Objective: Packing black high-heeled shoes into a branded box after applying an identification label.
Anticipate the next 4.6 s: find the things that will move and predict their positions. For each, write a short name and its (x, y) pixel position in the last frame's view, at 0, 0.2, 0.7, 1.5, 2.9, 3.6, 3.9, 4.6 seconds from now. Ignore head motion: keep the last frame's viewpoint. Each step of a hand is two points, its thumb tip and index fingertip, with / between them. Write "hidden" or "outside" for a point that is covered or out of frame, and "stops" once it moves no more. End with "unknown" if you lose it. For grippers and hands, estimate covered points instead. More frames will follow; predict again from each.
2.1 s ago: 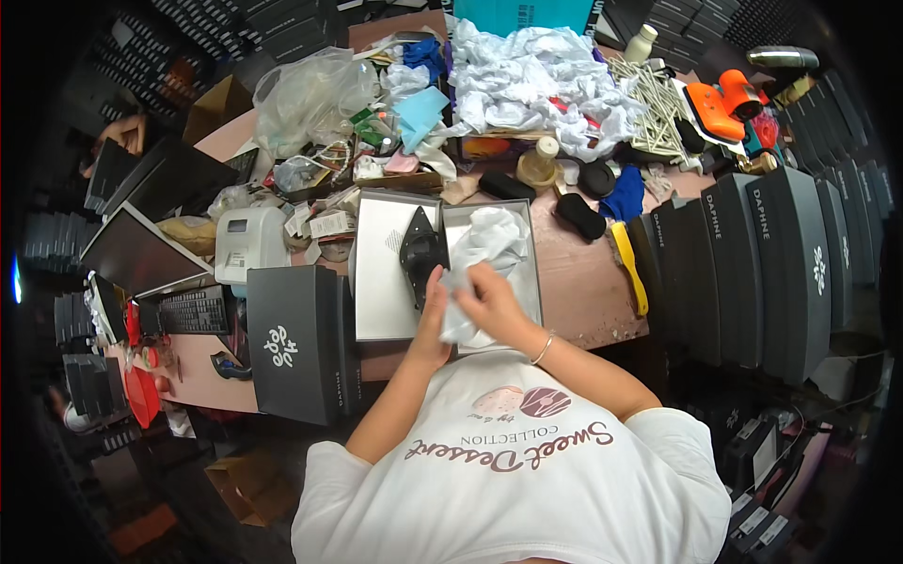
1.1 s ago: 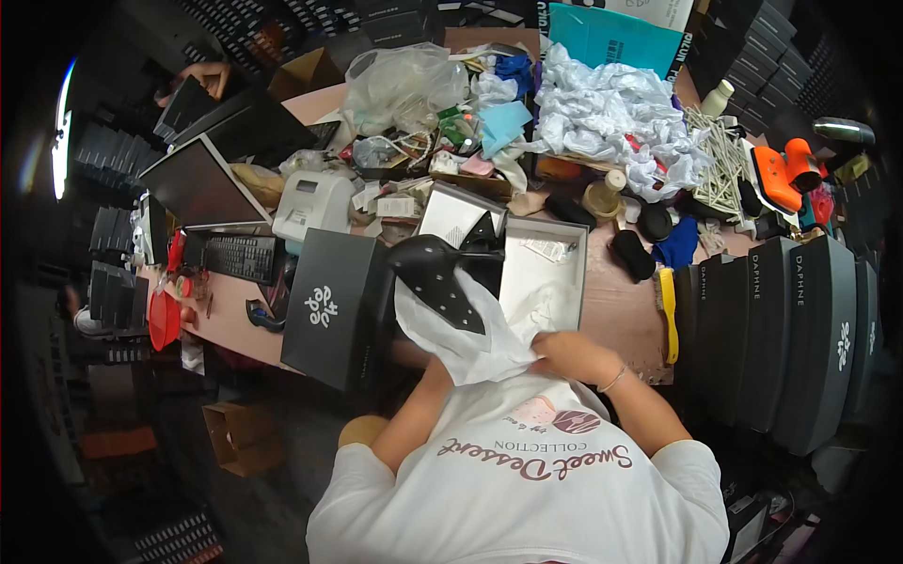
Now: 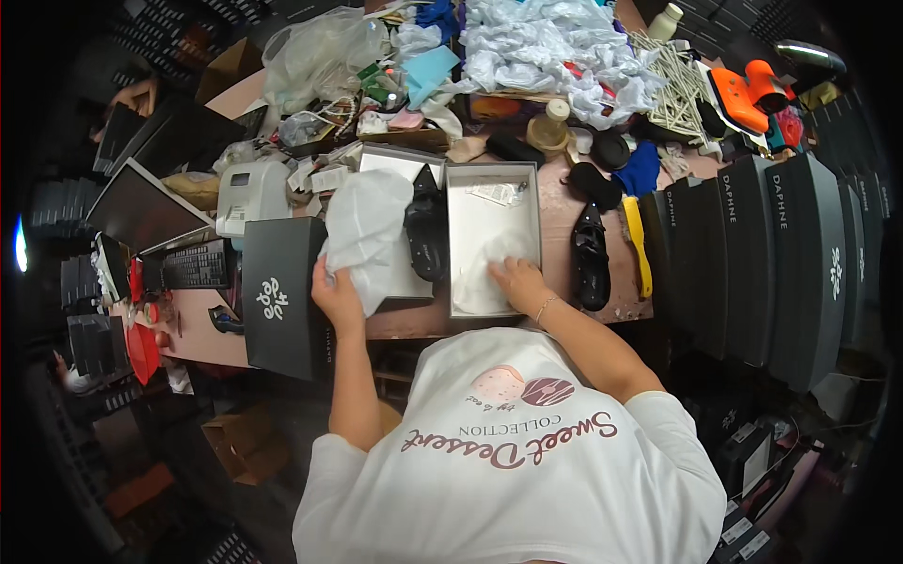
white shoe dust bag: (367, 237) (354, 277) (432, 349) hidden hidden hidden hidden hidden
crumpled white wrapping tissue: (501, 268) (491, 244) (470, 288) hidden hidden hidden hidden hidden
small clear packet with blue print: (495, 193) (495, 193) (495, 193) (495, 193) hidden hidden (501, 230) (506, 200)
white printed label: hidden hidden hidden hidden (479, 211) (469, 247) stops
left hand: (337, 267)/(326, 255) (343, 309)/(330, 295) (423, 378)/(426, 363) (422, 237)/(401, 223) (420, 259)/(414, 242) (487, 288)/(488, 282) (485, 276)/(471, 255) (478, 284)/(479, 274)
right hand: (506, 290)/(495, 268) (525, 254)/(516, 243) (500, 311)/(490, 293) (494, 239)/(490, 212) (501, 222)/(490, 201) (503, 237)/(501, 228) (500, 223)/(499, 214) (567, 237)/(574, 228)

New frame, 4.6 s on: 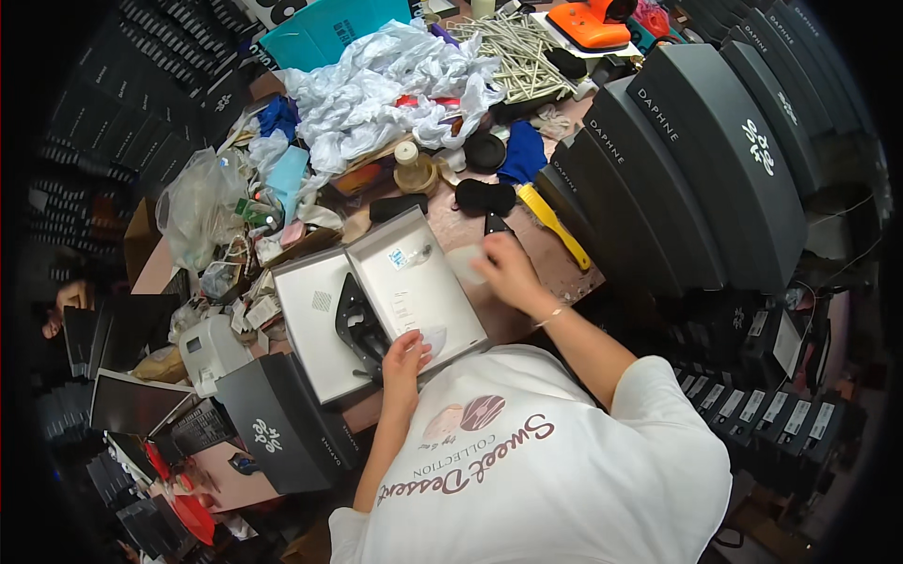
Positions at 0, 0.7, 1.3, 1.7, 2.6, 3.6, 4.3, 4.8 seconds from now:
black studded high-heeled shoe: (497, 228) (408, 320) (414, 330) (424, 323) (399, 312) (405, 358) (381, 372) (378, 375)
black polishing sponge: (484, 197) (484, 197) (484, 197) (484, 197) (476, 201) (395, 336) (364, 351) (385, 399)
white forefoot pad: (466, 264) (445, 308) (419, 334) hidden hidden hidden hidden hidden
left hand: (421, 345)/(419, 333) (387, 313)/(423, 305) (390, 320)/(425, 310) (394, 317)/(436, 307) (370, 292)/(424, 282) (380, 317)/(416, 306) (345, 336)/(373, 314) (339, 336)/(377, 321)
right hand: (478, 262)/(481, 248) (462, 327)/(453, 316) (435, 339)/(438, 326) (422, 308)/(405, 259) (485, 216)/(475, 196) (397, 326)/(399, 321) (385, 370)/(377, 367) (401, 386)/(383, 390)

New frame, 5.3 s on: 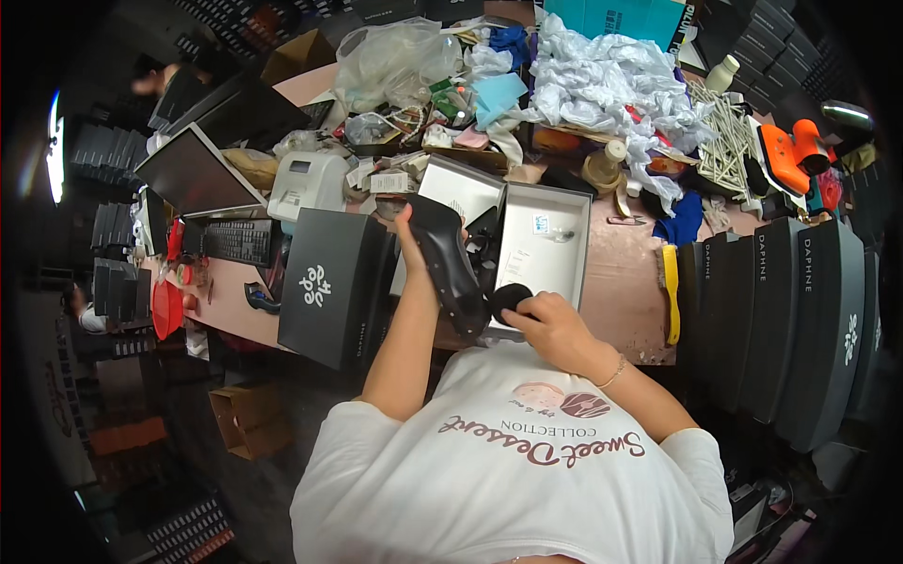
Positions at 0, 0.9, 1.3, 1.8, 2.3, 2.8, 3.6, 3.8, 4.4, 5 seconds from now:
black studded high-heeled shoe: (484, 250) (477, 261) (474, 266) (446, 271) (501, 293) (484, 290) (431, 270) (436, 271) (509, 243) (482, 255)
black studded high-heeled shoe: (444, 265) (487, 251) (571, 230) stops
black polishing sponge: (511, 303) (544, 305) (601, 276) (559, 254) (507, 290) (485, 301) (516, 313) (479, 311) (529, 266) (508, 273)
left hand: (406, 203)/(454, 213) (467, 195)/(491, 185) (466, 265)/(446, 243) (468, 281)/(488, 294) (507, 314)/(511, 350) (493, 303)/(523, 312) (429, 241)/(463, 231) (438, 239)/(465, 232) (487, 252)/(482, 226) (503, 291)/(537, 302)
right hand: (513, 331)/(491, 313) (558, 322)/(542, 309) (603, 274)/(597, 257) (562, 269)/(559, 241) (508, 309)/(500, 299) (487, 334)/(471, 320) (526, 337)/(508, 319) (509, 332)/(490, 319) (517, 270)/(525, 244) (519, 285)/(505, 257)

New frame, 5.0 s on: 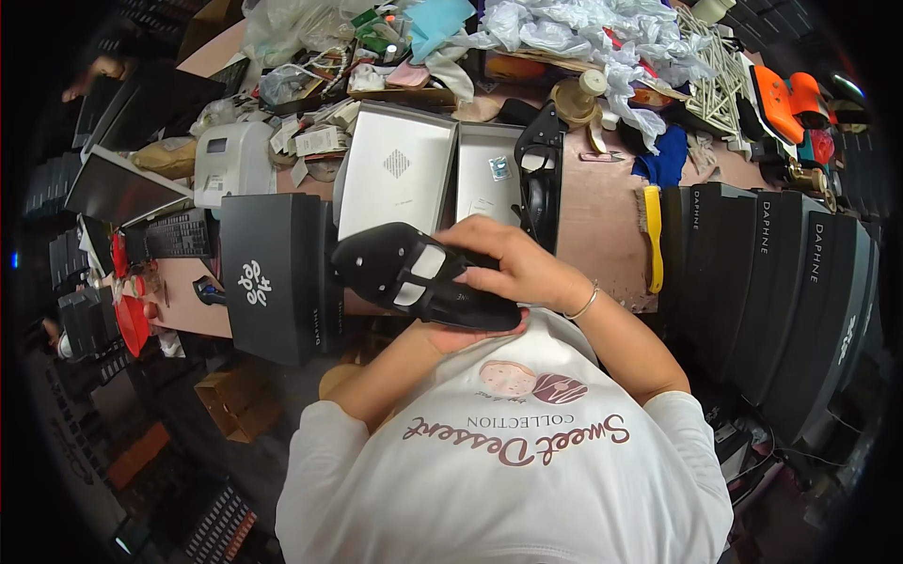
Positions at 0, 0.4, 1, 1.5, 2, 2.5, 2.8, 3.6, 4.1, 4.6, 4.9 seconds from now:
black studded high-heeled shoe: (423, 278) (442, 229) (425, 238) (384, 230) stops
black studded high-heeled shoe: (539, 176) (539, 176) (539, 176) (539, 176) (550, 194) (463, 270) (465, 251) (436, 235) (489, 235) (396, 226) (464, 225)
black polishing sponge: (466, 257) (480, 261) (538, 241) (582, 225) (568, 240) (495, 238) (534, 264) (570, 246) (603, 208) stops
white forefoot pad: (535, 162) (535, 162) (535, 162) (535, 162) (553, 165) hidden hidden (428, 232) (474, 210) (459, 207) (450, 205)
white forefoot pad: (419, 275) (436, 270) (456, 264) (416, 244) hidden hidden hidden hidden hidden hidden hidden
left hand: (463, 259)/(504, 269) (457, 248)/(482, 245) (439, 243)/(470, 241) (435, 243)/(480, 239) (533, 217)/(533, 196) (498, 243)/(529, 251) (484, 242)/(504, 242) (478, 236)/(504, 248) (458, 244)/(468, 230) (394, 245)/(426, 226) (475, 272)/(458, 221)
right hand: (480, 262)/(460, 229) (504, 288)/(491, 270) (513, 298)/(488, 293) (588, 221)/(583, 207) (565, 222)/(564, 214) (512, 256)/(506, 224) (563, 289)/(551, 261) (578, 273)/(569, 255) (490, 233)/(505, 164) (487, 269)/(479, 248) (471, 254)/(478, 227)

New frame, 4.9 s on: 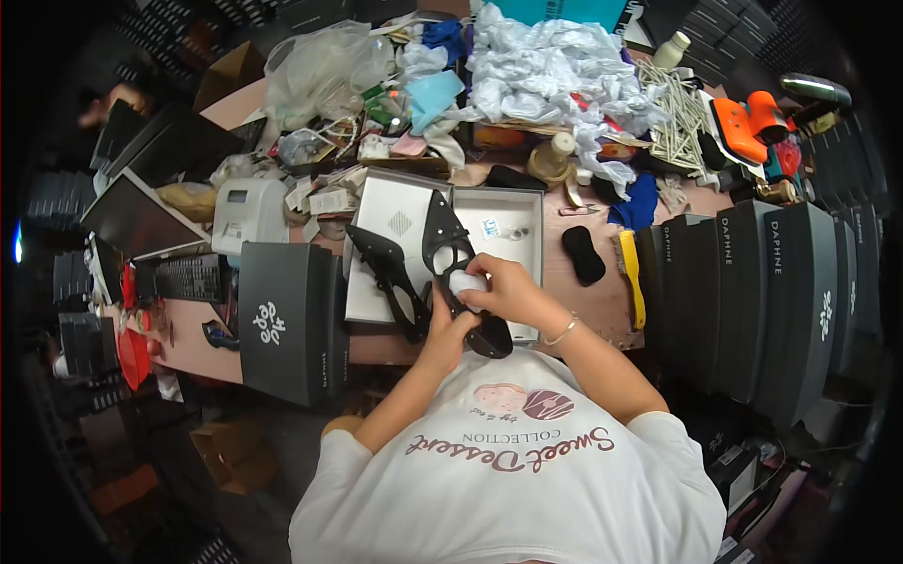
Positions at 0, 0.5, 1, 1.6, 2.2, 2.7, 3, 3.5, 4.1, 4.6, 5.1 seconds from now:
black studded high-heeled shoe: (389, 281) (389, 281) (389, 281) (389, 281) (400, 259) (399, 275) (399, 271) (418, 276) stops
black studded high-heeled shoe: (460, 275) (462, 274) (488, 283) (484, 282) (496, 266) stops
white forefoot pad: (447, 259) (448, 261) hidden hidden (477, 258) (477, 258) (477, 258) hidden hidden hidden hidden
white forefoot pad: hidden hidden hidden hidden (406, 295) (400, 312) (401, 309) (431, 294) stops
white and yellow insole pads: hidden hidden hidden hidden hidden hidden hidden (553, 152) (553, 152) (553, 152) (514, 155)
red ribbed plastic piece: (580, 102) (580, 102) (580, 102) (580, 102) (580, 102) (603, 113) (604, 114) (566, 105) stops
left hand: (470, 314)/(454, 271) (481, 318)/(460, 273) (496, 327)/(489, 284) (486, 311)/(473, 282) (394, 293)/(387, 290) (393, 289)/(397, 287) (391, 280)/(394, 281) (515, 157)/(530, 146) (533, 106)/(549, 96) (532, 119)/(555, 104) (515, 95)/(538, 91)
right hand: (466, 297)/(472, 274) (473, 296)/(476, 275) (493, 268)/(499, 219) (490, 256)/(491, 231) (632, 141)/(630, 142) (619, 135)/(626, 129) (630, 131)/(635, 127) (582, 151)/(589, 148) (608, 117)/(600, 129) (593, 133)/(595, 132) (550, 139)/(545, 132)

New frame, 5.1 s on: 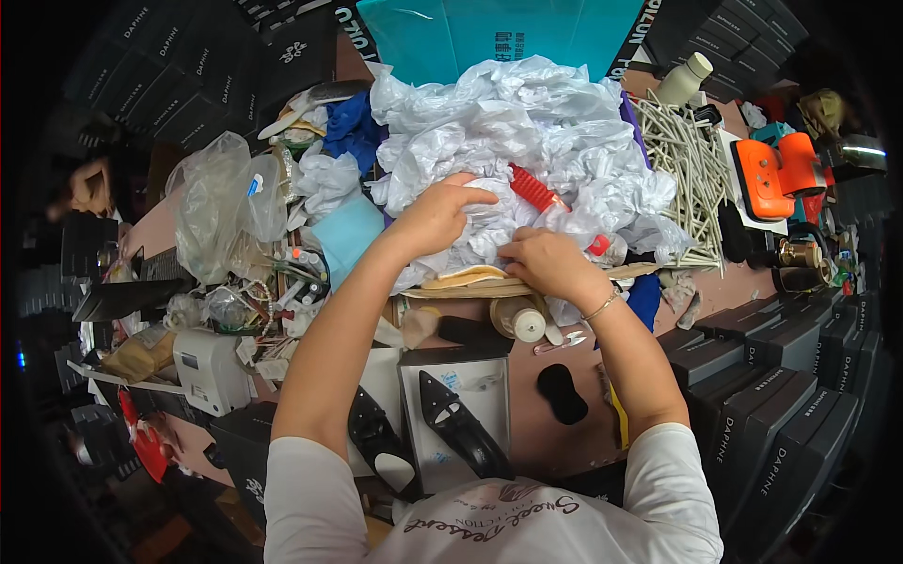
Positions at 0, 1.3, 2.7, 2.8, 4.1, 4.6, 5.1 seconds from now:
white and yellow insole pads: (473, 275) (454, 282) (467, 206) (465, 204) (468, 207) (474, 200) (474, 202)
left hand: (458, 216)/(492, 199) (409, 235)/(462, 212) (443, 201)/(454, 153) (441, 199)/(452, 152) (445, 203)/(456, 153) stops
right hand: (514, 268)/(507, 254) (451, 269)/(450, 257) (518, 263)/(510, 244) (518, 261)/(512, 240) (515, 282)/(501, 271) (501, 266)/(482, 238) (477, 268)/(470, 245)

